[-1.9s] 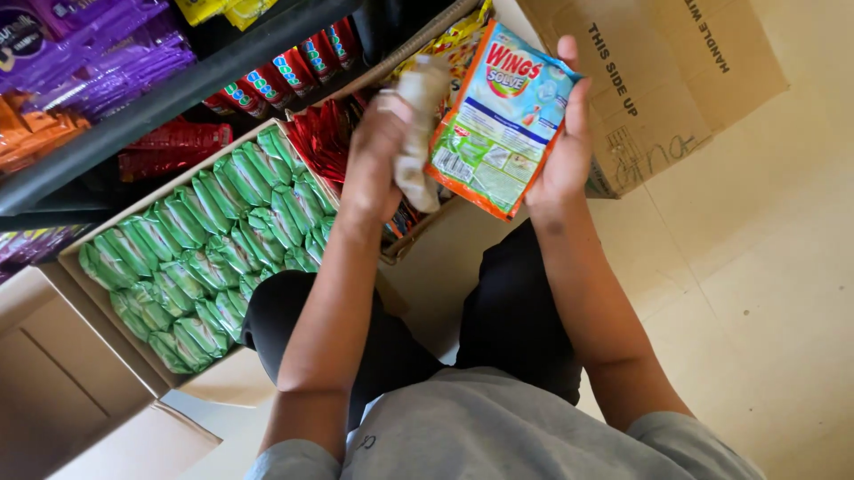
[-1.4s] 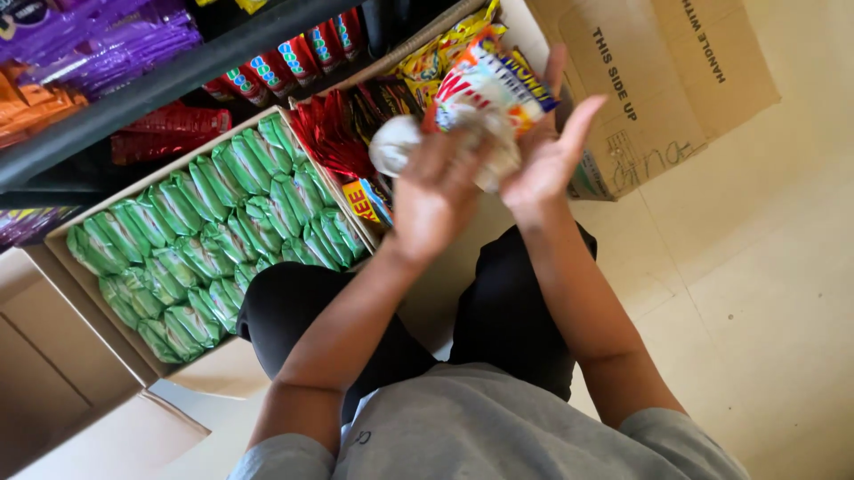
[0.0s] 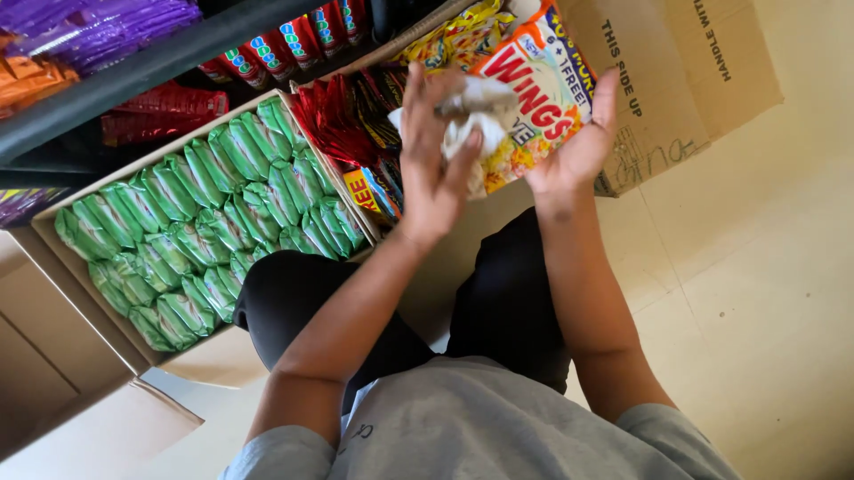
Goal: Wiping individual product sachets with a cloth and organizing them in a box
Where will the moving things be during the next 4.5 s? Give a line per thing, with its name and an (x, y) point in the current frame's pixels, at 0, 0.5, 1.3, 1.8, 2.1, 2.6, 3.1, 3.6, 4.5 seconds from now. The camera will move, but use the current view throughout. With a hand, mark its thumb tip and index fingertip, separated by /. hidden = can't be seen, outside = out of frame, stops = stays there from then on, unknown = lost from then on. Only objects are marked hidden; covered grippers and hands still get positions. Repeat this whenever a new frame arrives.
cream wiping cloth: (467, 123) (466, 114) (315, 68) (289, 86) (289, 85) (292, 88) (314, 90) (462, 135) (476, 142)
orange Wings detergent sachet: (531, 100) (514, 85) (572, 54) (642, 89) (645, 110) (652, 111) stops
blue Clear shampoo sachet strip: hidden hidden (495, 114) (495, 114) (495, 114) (477, 114) (489, 82) (469, 176) (492, 188)
left hand: (476, 136)/(462, 87) (478, 142)/(465, 117) (270, 37)/(285, 32) (229, 55)/(245, 38) (228, 54)/(248, 36) (232, 59)/(252, 38) (281, 67)/(275, 51) (487, 144)/(475, 125) (484, 146)/(476, 137)
right hand: (613, 70)/(546, 48) (534, 98)/(512, 78) (593, 39)/(587, 35) (661, 90)/(652, 91) (653, 109)/(664, 116) (489, 136)/(493, 106) (482, 116)/(484, 99) (458, 181)/(456, 150) (469, 194)/(470, 154)

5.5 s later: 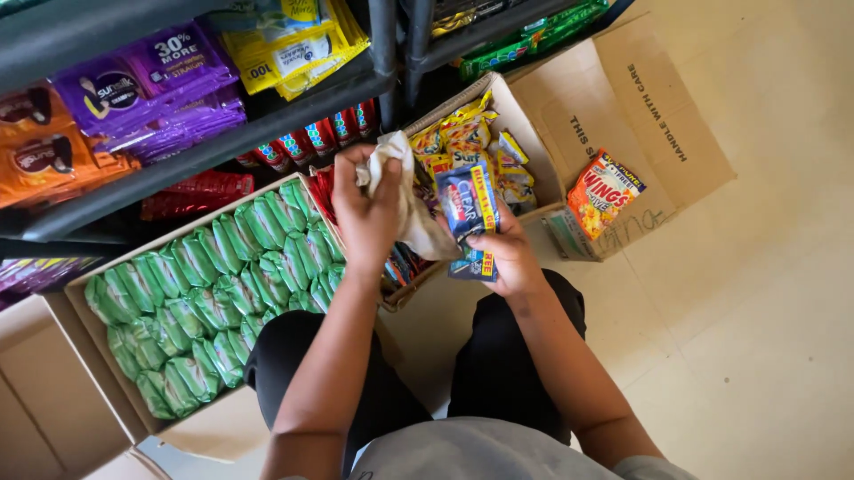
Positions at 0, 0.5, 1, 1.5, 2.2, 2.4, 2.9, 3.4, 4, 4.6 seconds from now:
cream wiping cloth: (403, 193) (402, 176) (437, 240) (446, 236) (382, 201) (396, 197) (422, 192) (450, 187) (461, 194) (448, 207)
blue Clear shampoo sachet strip: (470, 220) (445, 227) (439, 222) (465, 222) (457, 220) (467, 216) (515, 191) (464, 204) (468, 189) (465, 186)
left hand: (394, 163)/(378, 153) (417, 175)/(396, 160) (473, 203)/(465, 192) (474, 245)/(459, 238) (456, 193)/(463, 197) (464, 199)/(469, 202) (442, 283)/(464, 278) (483, 195)/(481, 169) (455, 195)/(472, 168) (448, 202)/(467, 186)
right hand: (463, 242)/(468, 185) (457, 249)/(456, 193) (474, 204)/(482, 179) (514, 177)/(515, 192) (488, 184)/(496, 199) (502, 176)/(507, 193) (566, 157)/(567, 169) (502, 191)/(483, 187) (518, 185)/(474, 156) (527, 175)/(490, 149)

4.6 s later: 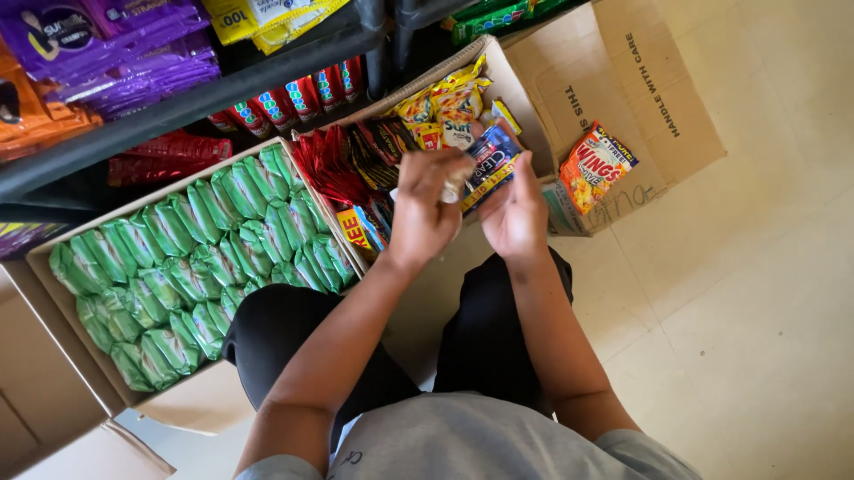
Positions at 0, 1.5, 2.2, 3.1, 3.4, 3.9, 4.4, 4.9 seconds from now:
cream wiping cloth: (451, 184) (484, 220) (464, 233) (361, 177) (236, 167) (390, 206) (380, 187) (442, 180)
blue Clear shampoo sachet strip: (488, 163) (524, 166) (518, 170) (476, 155) (425, 126) (370, 133) (326, 122) (359, 153)
left hand: (451, 179)/(472, 162) (469, 218)/(510, 206) (495, 204)/(487, 190) (319, 135)/(311, 118) (168, 111)/(181, 127) (397, 135)/(395, 150) (342, 124)/(340, 131) (367, 155)/(333, 133)
right hand: (535, 152)/(497, 122) (553, 149)/(542, 111) (554, 149)/(530, 114) (459, 125)/(467, 119) (435, 111)/(421, 115) (398, 161)/(402, 139) (375, 190)/(380, 156) (439, 171)/(439, 162)

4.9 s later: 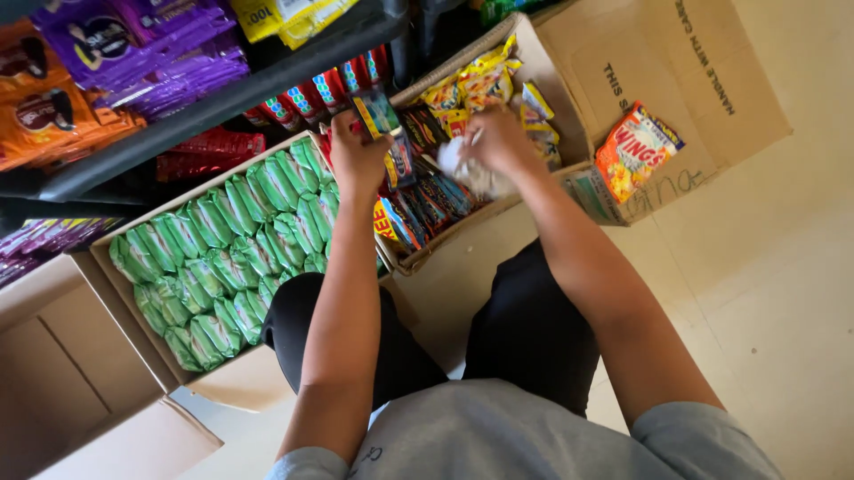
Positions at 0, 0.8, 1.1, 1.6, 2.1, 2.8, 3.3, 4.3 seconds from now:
cream wiping cloth: (467, 163) (463, 206) (464, 203) (466, 200) (468, 201) (468, 198) (443, 106) (363, 97)
blue Clear shampoo sachet strip: (384, 135) (390, 141) (398, 147) (417, 143) (422, 130) hidden hidden hidden
left hand: (392, 137)/(360, 115) (392, 151)/(394, 132) (397, 156)/(400, 139) (415, 156)/(412, 139) (419, 149)/(415, 131) (412, 138)/(410, 120) (448, 113)/(427, 88) (347, 80)/(339, 63)
right hand: (464, 153)/(465, 144) (445, 182)/(422, 159) (452, 169)/(435, 153) (456, 174)/(434, 141) (459, 175)/(432, 139) (450, 184)/(429, 142) (512, 59)/(470, 46) (589, 37)/(584, 32)

